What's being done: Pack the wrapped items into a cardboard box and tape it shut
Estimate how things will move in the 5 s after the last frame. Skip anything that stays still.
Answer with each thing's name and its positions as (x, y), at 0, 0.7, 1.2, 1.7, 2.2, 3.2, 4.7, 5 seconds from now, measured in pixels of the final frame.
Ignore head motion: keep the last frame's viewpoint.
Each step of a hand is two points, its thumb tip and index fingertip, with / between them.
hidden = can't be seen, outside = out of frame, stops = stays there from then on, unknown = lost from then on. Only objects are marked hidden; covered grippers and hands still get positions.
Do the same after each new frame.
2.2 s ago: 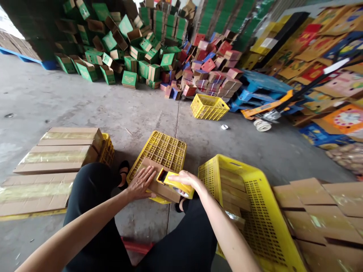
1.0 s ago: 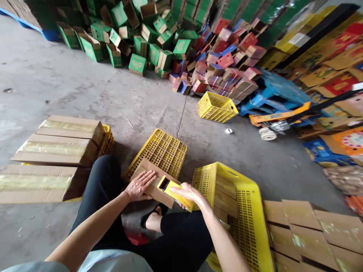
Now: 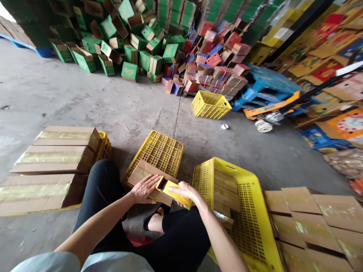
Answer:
small brown cardboard box: (151, 183) (147, 182) (145, 180) (144, 180) (143, 181) (143, 181) (146, 176) (146, 177)
yellow tape dispenser: (175, 192) (174, 196) (170, 194) (177, 199) (175, 200) (175, 210) (179, 222) (174, 216)
left hand: (157, 203)/(162, 180) (147, 198)/(156, 179) (154, 206)/(159, 182) (153, 205)/(159, 182) (158, 209)/(164, 185) (154, 212)/(162, 188) (156, 215)/(165, 190) (157, 211)/(165, 189)
right hand: (170, 190)/(176, 197) (168, 191)/(174, 200) (165, 190)/(171, 200) (172, 196)/(178, 204) (171, 195)/(177, 204) (170, 203)/(173, 214) (176, 214)/(177, 227) (170, 207)/(171, 219)

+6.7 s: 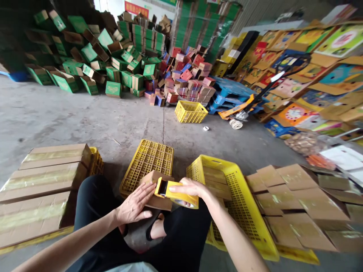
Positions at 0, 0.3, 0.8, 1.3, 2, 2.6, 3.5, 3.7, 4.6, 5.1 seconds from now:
small brown cardboard box: (155, 192) (155, 191) (151, 186) (153, 187) (151, 187) (152, 186) (148, 186) (146, 186) (147, 193) (148, 193)
yellow tape dispenser: (176, 193) (176, 195) (178, 192) (179, 194) (183, 198) (184, 199) (179, 202) (178, 201) (147, 183) (148, 184)
left hand: (151, 215)/(157, 189) (151, 206)/(156, 187) (141, 201)/(147, 182) (156, 215)/(162, 183) (153, 212)/(161, 185) (158, 214)/(165, 185) (142, 174)/(142, 175) (137, 172)/(142, 180) (130, 179)/(134, 172) (135, 184)/(135, 172)
right hand: (170, 190)/(180, 196) (171, 190)/(181, 197) (172, 190)/(181, 199) (172, 192)/(182, 199) (177, 197)/(186, 202) (179, 198)/(186, 202) (174, 198)/(181, 207) (173, 197)/(178, 202) (138, 180)/(144, 186) (140, 180)/(147, 187)

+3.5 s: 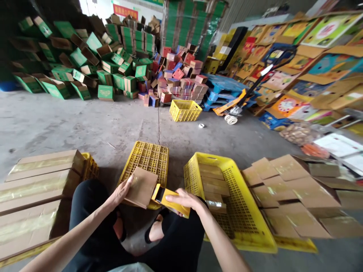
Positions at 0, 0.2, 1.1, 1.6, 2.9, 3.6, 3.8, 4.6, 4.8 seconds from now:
yellow tape dispenser: (171, 201) (170, 200) (140, 185) (140, 186) (151, 190) (151, 191) (151, 191) (160, 195) (161, 195)
left hand: (133, 176)/(135, 177) (128, 175)/(135, 182) (122, 182)/(127, 175) (128, 187)/(128, 175) (135, 199)/(132, 180) (140, 205)/(140, 183) (139, 205)/(140, 183) (147, 213)/(145, 187) (147, 212)/(146, 187)
right hand: (166, 198)/(173, 206) (165, 197)/(171, 201) (131, 182)/(137, 188) (133, 182)/(140, 189) (144, 187)/(151, 194) (144, 189)/(152, 196) (145, 190)/(153, 197) (153, 192)/(161, 200) (154, 192)/(162, 200)

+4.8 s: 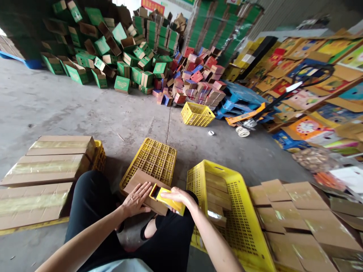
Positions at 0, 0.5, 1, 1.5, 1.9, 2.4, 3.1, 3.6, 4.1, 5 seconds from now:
small brown cardboard box: (146, 192) (139, 189) (141, 189) (141, 189) (144, 191) (143, 191) (142, 189) (142, 186) stops
yellow tape dispenser: (168, 199) (158, 195) (160, 198) (164, 201) (168, 204) (174, 208) (171, 210) (174, 212) (170, 208) (177, 216)
left hand: (150, 211)/(153, 187) (141, 207)/(146, 183) (145, 211)/(149, 184) (146, 214)/(150, 186) (150, 218)/(155, 190) (148, 216)/(154, 190) (151, 221)/(157, 193) unknown
right hand: (161, 194)/(168, 204) (153, 190)/(159, 201) (155, 191)/(160, 201) (160, 195)/(164, 206) (163, 198)/(167, 208) (169, 204)/(174, 213) (167, 205)/(171, 215) (170, 206)/(174, 216) (166, 202)/(168, 213) (174, 210)/(177, 222)

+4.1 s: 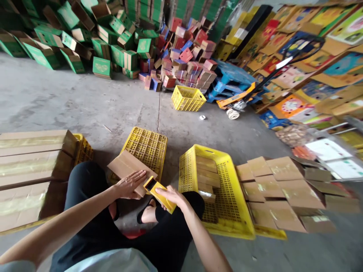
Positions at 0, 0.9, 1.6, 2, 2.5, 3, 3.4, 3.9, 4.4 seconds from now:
small brown cardboard box: (132, 174) (132, 175) (133, 174) (133, 175) (134, 177) (142, 183) (144, 188) (132, 186) (132, 184)
yellow tape dispenser: (161, 194) (168, 201) (175, 206) (172, 204) (166, 199) (180, 197) (168, 198) (149, 188) (150, 188)
left hand: (140, 200)/(148, 177) (144, 203)/(150, 180) (148, 210)/(155, 187) (148, 208)/(155, 187) (121, 165)/(120, 161) (119, 165)/(125, 170) (122, 172)/(127, 172) (129, 205)/(131, 176) (127, 201)/(130, 173)
right hand: (156, 189)/(159, 199) (165, 195)/(168, 206) (169, 199)/(173, 210) (165, 197)/(170, 207) (159, 194)/(164, 204) (171, 195)/(183, 205) (161, 199)/(172, 206) (143, 188)/(151, 194) (145, 187)/(153, 193)

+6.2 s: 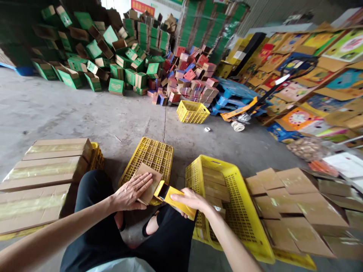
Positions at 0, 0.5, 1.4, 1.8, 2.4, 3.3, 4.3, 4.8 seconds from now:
small brown cardboard box: (145, 184) (144, 184) (147, 183) (147, 181) (149, 182) (142, 185) (146, 194) (149, 194)
yellow tape dispenser: (175, 199) (175, 200) (176, 201) (179, 202) (186, 207) (170, 203) (152, 190) (150, 188)
left hand: (147, 208)/(153, 180) (154, 211)/(160, 181) (153, 213)/(164, 185) (150, 210)/(164, 186) (151, 209)/(164, 187) (137, 169)/(141, 176) (116, 171)/(125, 172) (136, 197)/(138, 176)
right hand: (170, 195)/(175, 204) (170, 196)/(176, 204) (172, 197)/(176, 206) (177, 198)/(178, 206) (184, 204)/(185, 211) (164, 200)/(169, 206) (146, 186)/(153, 195) (142, 185)/(150, 193)

